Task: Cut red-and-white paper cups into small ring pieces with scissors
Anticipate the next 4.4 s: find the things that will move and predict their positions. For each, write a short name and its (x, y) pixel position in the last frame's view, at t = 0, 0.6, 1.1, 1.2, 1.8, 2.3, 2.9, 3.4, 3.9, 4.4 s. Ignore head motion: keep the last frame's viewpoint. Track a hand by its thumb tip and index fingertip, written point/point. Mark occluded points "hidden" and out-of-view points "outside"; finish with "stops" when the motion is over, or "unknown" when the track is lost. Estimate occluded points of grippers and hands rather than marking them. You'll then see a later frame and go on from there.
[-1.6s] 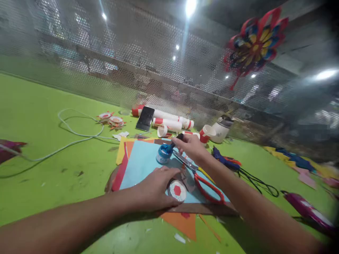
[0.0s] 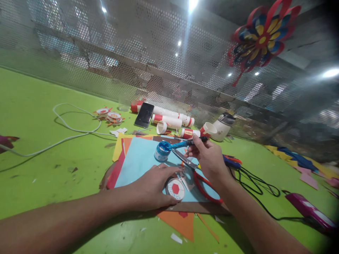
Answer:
black marker with blue paint-coated tip: (188, 143) (193, 146) (190, 149) (190, 149) (190, 152) (213, 158) (207, 172) (203, 178) (205, 176) (202, 178)
left hand: (177, 203)/(184, 171) (175, 202)/(183, 171) (176, 202)/(184, 170) (176, 202)/(183, 170) (177, 202)/(183, 170) (176, 201)/(181, 171) (179, 204)/(178, 162) (176, 200)/(180, 161) (175, 201)/(179, 163) (177, 199)/(180, 164)
right hand: (193, 135)/(191, 145) (198, 143)/(195, 146) (193, 149)/(191, 146) (194, 150)/(191, 147) (193, 155)/(190, 149) (223, 153)/(216, 156) (209, 170)/(206, 168) (201, 178)/(199, 179) (203, 174)/(202, 177) (201, 174)/(199, 177)

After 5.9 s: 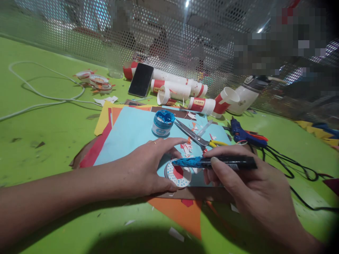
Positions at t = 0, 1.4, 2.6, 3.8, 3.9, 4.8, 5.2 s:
black marker with blue paint-coated tip: (214, 162) (218, 164) (213, 168) (216, 166) (216, 166) (216, 167) (228, 165)
right hand: (214, 160)/(207, 159) (215, 163)/(211, 160) (208, 171)/(206, 165) (210, 165)/(209, 160) (210, 164)/(210, 160) (209, 167)/(209, 164) (222, 163)/(221, 162)

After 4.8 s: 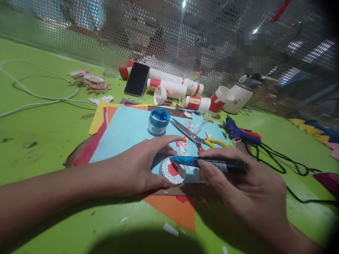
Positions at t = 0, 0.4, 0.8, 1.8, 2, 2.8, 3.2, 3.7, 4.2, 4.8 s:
black marker with blue paint-coated tip: (208, 163) (220, 160) (213, 161) (208, 165) (208, 166) (222, 166) (211, 164) (209, 165) (207, 166) (205, 162)
right hand: (202, 163)/(202, 161) (214, 158)/(213, 158) (208, 159)/(207, 157) (202, 166)/(202, 165) (204, 167)/(202, 167) (216, 158)/(214, 161) (206, 162)/(206, 161) (204, 164)/(203, 163) (204, 164)/(202, 162) (200, 158)/(201, 161)

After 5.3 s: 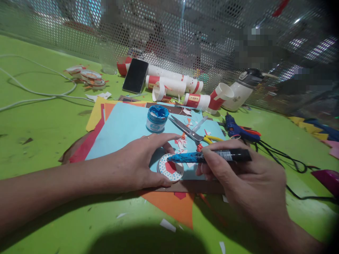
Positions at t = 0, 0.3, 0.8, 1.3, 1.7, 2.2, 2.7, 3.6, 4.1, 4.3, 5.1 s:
black marker with blue paint-coated tip: (209, 157) (206, 157) (206, 157) (204, 161) (217, 153) (212, 157) (208, 157) (206, 158) (227, 157) (213, 161) (207, 159)
right hand: (205, 151)/(205, 156) (201, 154)/(201, 156) (201, 153)/(201, 155) (193, 160)/(196, 161) (212, 147)/(210, 150) (207, 153)/(206, 155) (202, 155)/(202, 154) (194, 155)/(201, 158) (217, 150)/(221, 153) (208, 154)/(209, 158) (203, 154)/(203, 155)

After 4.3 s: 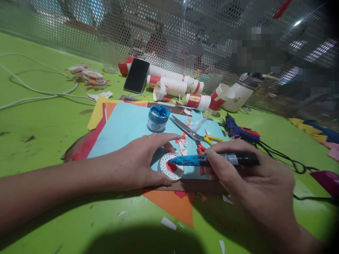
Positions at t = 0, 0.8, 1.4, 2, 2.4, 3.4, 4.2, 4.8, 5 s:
black marker with blue paint-coated tip: (213, 160) (208, 158) (206, 158) (232, 154) (212, 157) (205, 153) (237, 152) (234, 148) (223, 148)
right hand: (209, 153)/(209, 157) (203, 154)/(204, 155) (201, 153)/(201, 157) (221, 149)/(220, 152) (207, 151)/(208, 154) (201, 147)/(204, 153) (242, 135)/(236, 149) (243, 133)/(232, 142) (230, 136)/(225, 142)

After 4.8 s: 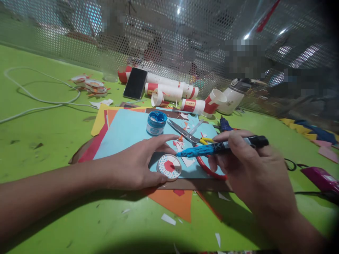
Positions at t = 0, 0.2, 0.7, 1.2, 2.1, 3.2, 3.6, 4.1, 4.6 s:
black marker with blue paint-coated tip: (221, 147) (213, 147) (204, 152) (201, 155) stops
right hand: (228, 134)/(220, 142) (218, 137)/(215, 142) (201, 150)/(198, 154) (200, 152)/(196, 152) (196, 155)/(193, 151) stops

